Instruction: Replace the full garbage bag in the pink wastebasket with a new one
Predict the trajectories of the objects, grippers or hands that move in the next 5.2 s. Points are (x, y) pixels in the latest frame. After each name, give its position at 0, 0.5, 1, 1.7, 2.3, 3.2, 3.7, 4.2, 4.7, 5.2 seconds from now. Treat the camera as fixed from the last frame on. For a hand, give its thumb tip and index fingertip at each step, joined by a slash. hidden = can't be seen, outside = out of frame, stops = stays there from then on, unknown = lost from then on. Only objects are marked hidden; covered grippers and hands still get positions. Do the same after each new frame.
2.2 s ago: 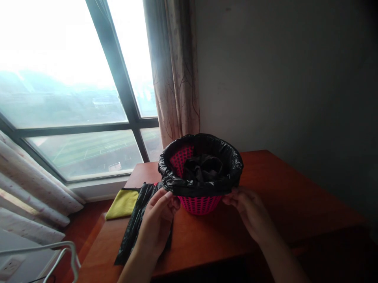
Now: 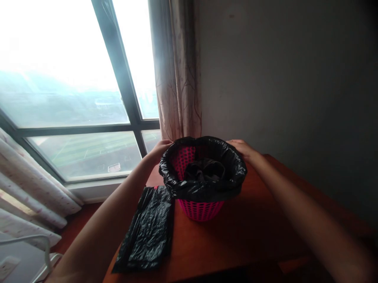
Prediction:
full black garbage bag with red drawstrings: (204, 170) (204, 170) (204, 168) (204, 169) (204, 169) (202, 168) (204, 166) (203, 169) (204, 167) (201, 161)
left hand: (180, 147)/(177, 148) (179, 140)/(177, 142) (187, 142)/(183, 143) (168, 151)/(169, 152) (164, 161)/(165, 161) (161, 156)/(160, 151) (155, 148)/(155, 146) (160, 178)/(163, 172) (159, 180)/(158, 169) (146, 147)/(149, 158)
right hand: (223, 142)/(224, 146) (223, 139)/(225, 143) (214, 141)/(215, 140) (238, 148)/(235, 151) (242, 161)/(240, 161) (246, 162)/(246, 164) (251, 151)/(249, 154) (247, 180)/(243, 179) (249, 170)/(246, 173) (258, 142)/(260, 154)

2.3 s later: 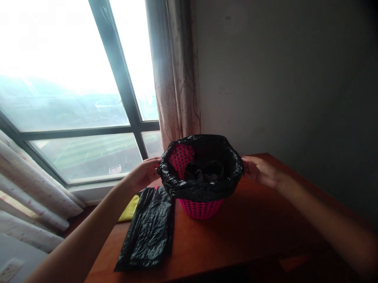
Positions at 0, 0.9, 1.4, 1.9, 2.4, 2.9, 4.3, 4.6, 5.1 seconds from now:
full black garbage bag with red drawstrings: (203, 169) (201, 168) (203, 165) (202, 168) (202, 166) (199, 161) (200, 145) stops
left hand: (163, 162)/(164, 161) (160, 157)/(159, 152) (155, 149)/(154, 147) (159, 178)/(162, 172) (158, 180)/(157, 169) (146, 148)/(149, 159) (145, 34)/(142, 21) (189, 51)/(189, 38) (151, 92)/(152, 90)
right hand: (240, 160)/(238, 160) (243, 161)/(244, 163) (248, 150)/(246, 153) (244, 178)/(240, 177) (245, 168)/(243, 171) (254, 141)/(257, 153) (248, 25)/(253, 34) (230, 33)/(231, 30) (225, 90)/(242, 55)

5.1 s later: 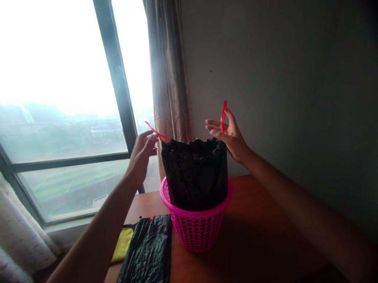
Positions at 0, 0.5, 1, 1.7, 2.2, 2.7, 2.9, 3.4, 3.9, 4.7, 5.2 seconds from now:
full black garbage bag with red drawstrings: (196, 174) (198, 192) (198, 182) (197, 190) (199, 184) (202, 188) (203, 190) (204, 190) (201, 188) stops
left hand: (158, 135)/(157, 131) (195, 175)/(193, 176) (190, 142)/(193, 148) (188, 143)/(190, 152) (187, 142)/(187, 150) (206, 163)/(207, 160) (209, 172)/(211, 172) (216, 175)/(216, 175) (202, 158)/(203, 161) (201, 156)/(198, 166) (199, 165)/(200, 163)
right hand: (211, 131)/(220, 108) (200, 174)/(196, 157) (203, 143)/(200, 140) (181, 174)/(178, 172) (207, 135)/(202, 139) (202, 140)/(202, 146) (201, 142)/(203, 149) (199, 141)/(203, 148) (201, 136)/(199, 139) (194, 156)/(197, 156) (200, 152)/(199, 158)

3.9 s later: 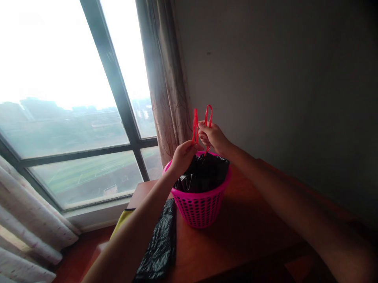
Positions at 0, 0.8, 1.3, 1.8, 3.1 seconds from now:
left hand: (200, 146)/(201, 149) (200, 144)/(196, 153) (198, 152)/(199, 151) (197, 153)/(199, 151) (173, 154)/(176, 157)
right hand: (198, 124)/(197, 127) (193, 144)/(196, 144) (198, 139)/(198, 145) (192, 161)/(191, 161) (240, 140)/(243, 135)

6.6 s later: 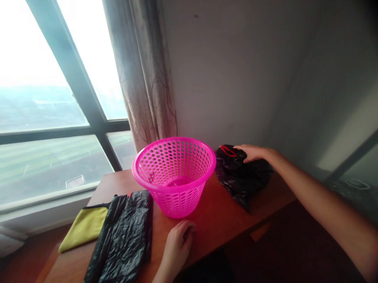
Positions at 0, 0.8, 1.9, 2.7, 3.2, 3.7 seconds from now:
folded new black garbage bag: (123, 237) (123, 237) (126, 242) (137, 254) (135, 261) (126, 268)
left hand: (190, 233)/(196, 233) (189, 241)/(196, 236) outside/(132, 268) outside outside/(128, 282) (79, 274)/(91, 260)
right hand: (243, 161)/(231, 151) (235, 173)/(232, 163) (211, 209)/(208, 210) outside/(138, 279) (163, 232)/(154, 228) outside

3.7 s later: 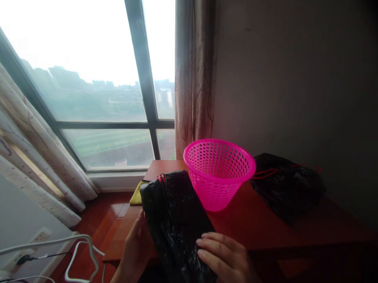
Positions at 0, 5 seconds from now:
folded new black garbage bag: (178, 224) (181, 187)
yellow cloth with black trim: (138, 194) (132, 187)
left hand: (151, 215)/(155, 210) (135, 187)/(127, 187)
right hand: (213, 268)/(200, 257) (192, 232)/(186, 215)

